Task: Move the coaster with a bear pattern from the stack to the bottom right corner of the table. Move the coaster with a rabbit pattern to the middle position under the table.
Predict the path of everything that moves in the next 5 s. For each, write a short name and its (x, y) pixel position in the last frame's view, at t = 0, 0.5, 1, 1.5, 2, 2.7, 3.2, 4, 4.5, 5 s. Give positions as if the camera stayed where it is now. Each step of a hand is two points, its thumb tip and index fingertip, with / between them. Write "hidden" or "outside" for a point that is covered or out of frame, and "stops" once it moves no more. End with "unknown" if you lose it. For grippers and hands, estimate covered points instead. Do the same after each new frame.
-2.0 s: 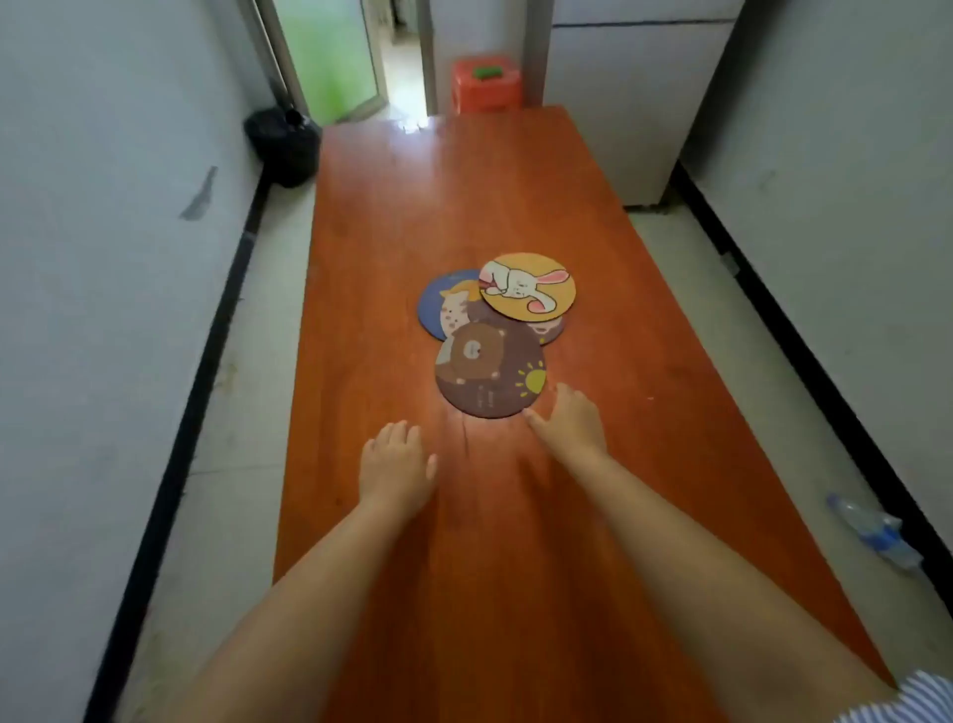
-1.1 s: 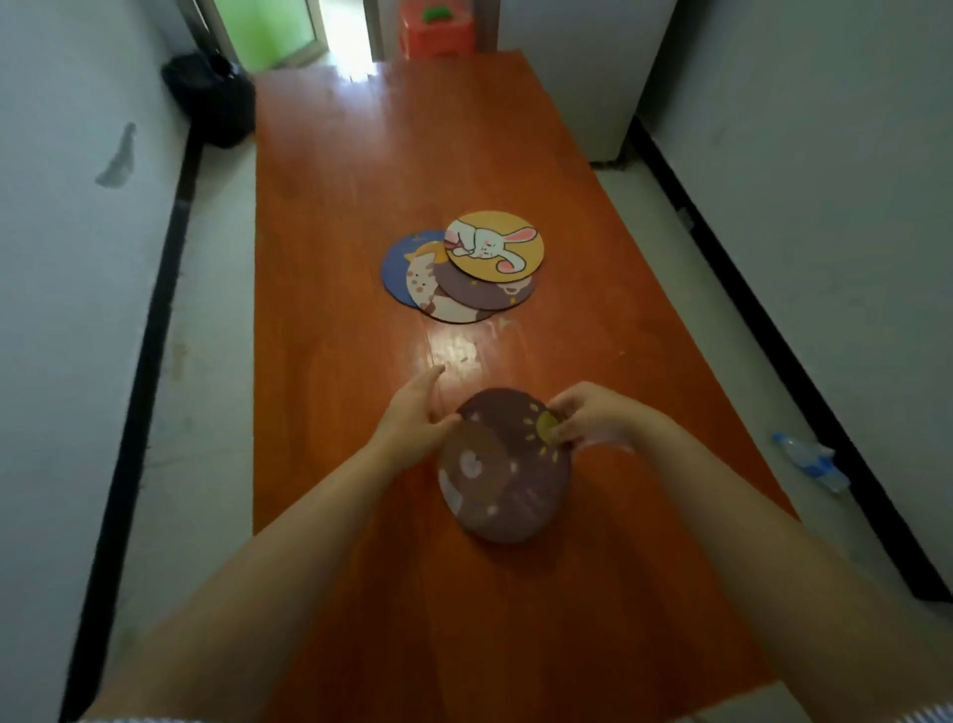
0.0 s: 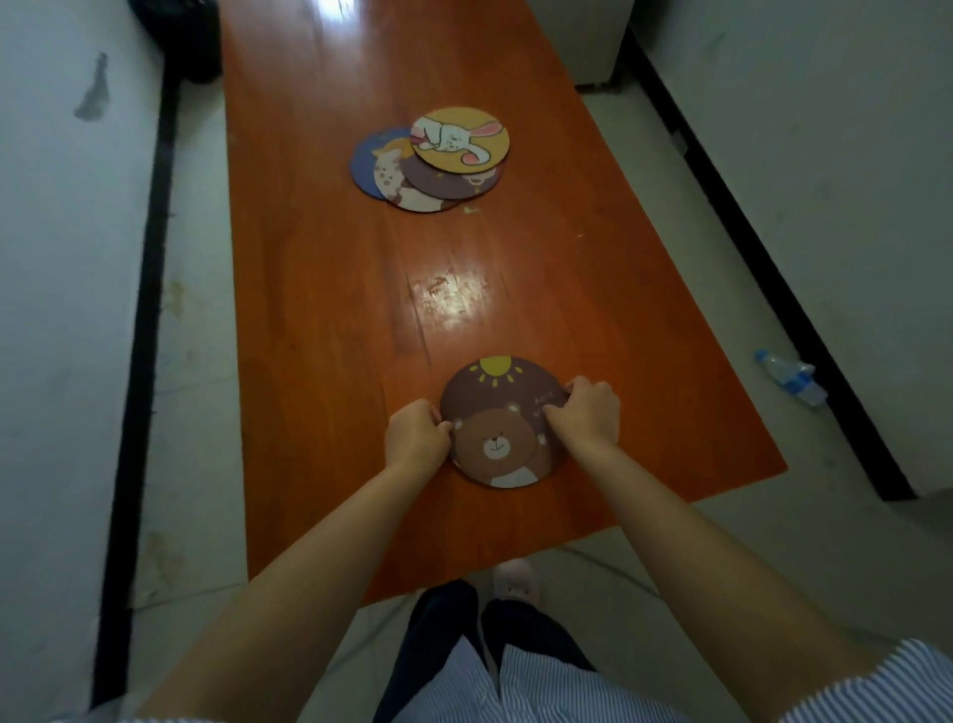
brown bear coaster with sun: (503, 422) (487, 420) (516, 417) (540, 415) (526, 415) (536, 415) stops
yellow rabbit coaster: (460, 139) (460, 139) (460, 139) (460, 139) (460, 139) (460, 139) (460, 139) (453, 131) (335, 188) (311, 273)
left hand: (442, 417)/(435, 428) (425, 414)/(416, 420) (458, 411)/(447, 414) (478, 410)/(472, 416) (467, 410)/(458, 415) (257, 326)/(257, 328) (235, 204)/(245, 203) (340, 119)/(352, 117) (337, 178)/(336, 176) (310, 246)/(316, 243)
right hand: (550, 402)/(569, 395) (543, 392)/(547, 398) (576, 385)/(577, 391) (599, 384)/(601, 387) (583, 382)/(588, 383) (387, 315)/(401, 301) (365, 222)/(378, 229) (448, 155)/(467, 164) (336, 236)/(326, 224) (323, 326)/(309, 333)

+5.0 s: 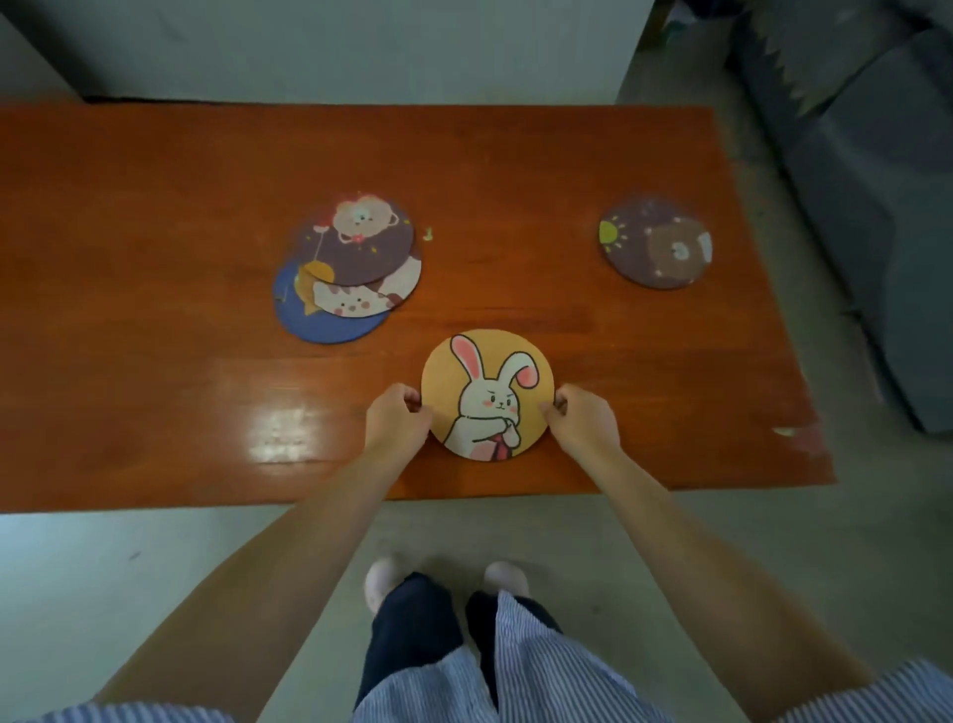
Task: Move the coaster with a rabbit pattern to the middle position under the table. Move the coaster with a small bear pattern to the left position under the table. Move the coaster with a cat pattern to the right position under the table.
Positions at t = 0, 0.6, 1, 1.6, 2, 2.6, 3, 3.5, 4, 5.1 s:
purple small bear coaster with balloon: (354, 240) (354, 240) (354, 240) (354, 240) (365, 243) (229, 336) (186, 385) (167, 403) (176, 408) (175, 411)
orange cat coaster: (362, 294) (362, 294) (362, 294) (362, 294) (362, 294) (362, 294) (362, 294) (362, 294) (362, 294) (359, 268)
left hand: (426, 406)/(422, 401) (423, 419)/(417, 417) (420, 415)/(415, 416) (257, 328)/(256, 327) (241, 319)/(239, 305) (189, 298)/(196, 259) (115, 382)/(100, 395) (106, 398)/(87, 411) (124, 409)/(86, 422) (184, 327)/(181, 330)
right hand: (542, 400)/(552, 412) (537, 403)/(548, 412) (537, 401)/(554, 399) (368, 269)/(398, 264) (379, 252)/(428, 244) (253, 274)/(249, 273) (228, 353)/(256, 349) (239, 370)/(246, 373) (260, 370)/(264, 369) (392, 272)/(407, 269)

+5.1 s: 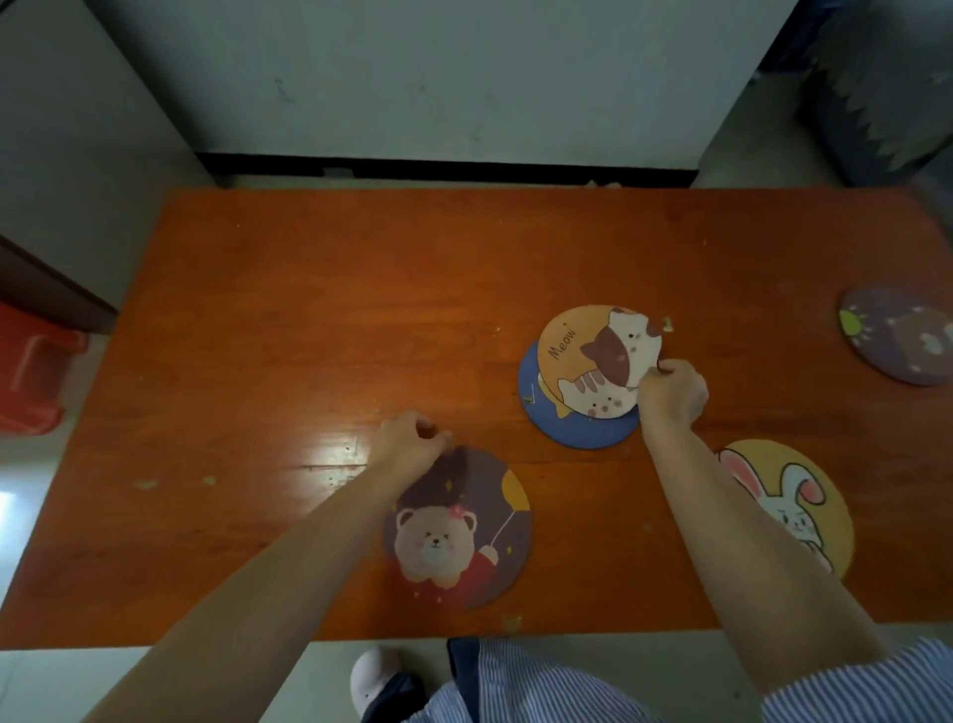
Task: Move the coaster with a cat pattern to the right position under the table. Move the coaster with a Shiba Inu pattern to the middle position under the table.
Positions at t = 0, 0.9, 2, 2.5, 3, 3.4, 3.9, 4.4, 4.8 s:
orange cat coaster: (600, 361) outside (187, 320) (201, 378) (205, 375) (207, 380) stops
left hand: (447, 428)/(429, 427) outside (188, 274)/(191, 280) (221, 337)/(205, 325) (229, 330)/(212, 325) (225, 338)/(206, 325) (253, 275)/(259, 278) (341, 160)/(359, 172) (429, 177)/(442, 193)
right hand: (665, 373)/(666, 367) (90, 511)/(92, 526) (225, 371)/(242, 374) (220, 433)/(240, 445) (215, 436)/(238, 444) (218, 443)/(234, 457) (244, 341)/(264, 352) (354, 205)/(374, 225) (410, 232)/(426, 257)

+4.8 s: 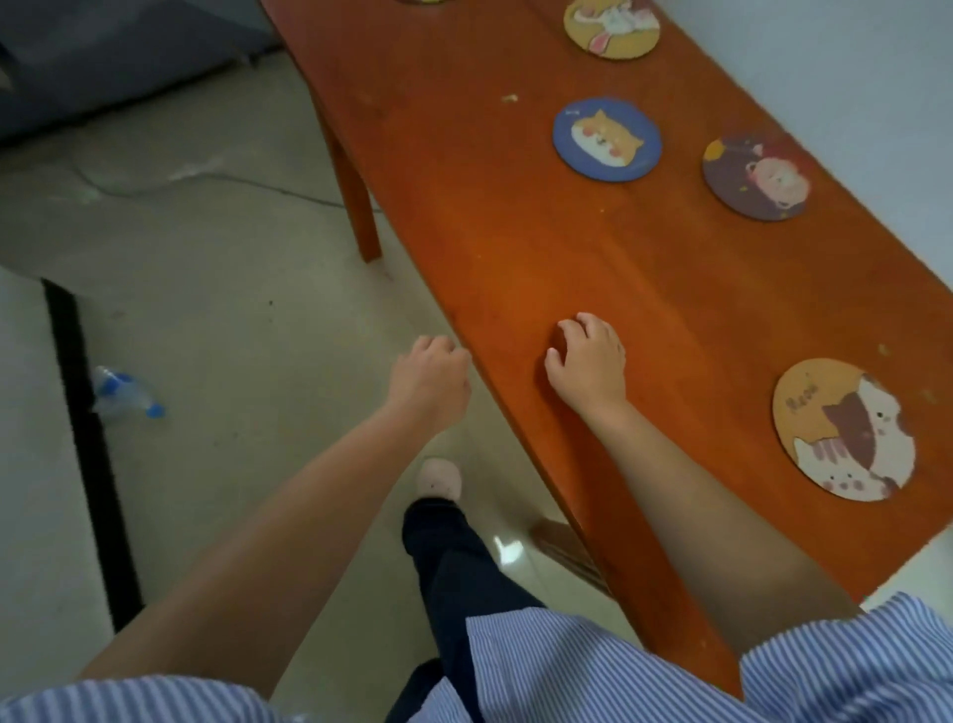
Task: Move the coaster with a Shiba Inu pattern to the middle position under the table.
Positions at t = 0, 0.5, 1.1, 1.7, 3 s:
blue Shiba Inu coaster: (608, 140) (608, 140) (600, 133) (531, 169) (475, 214)
left hand: (460, 370)/(460, 358) (484, 186)/(489, 187) (515, 119)/(532, 119) (506, 143)/(509, 130) (431, 158)/(448, 144)
right hand: (553, 347)/(563, 322) (572, 218)/(589, 214) (609, 167)/(632, 191) (542, 222)/(540, 218) (476, 247)/(520, 258)

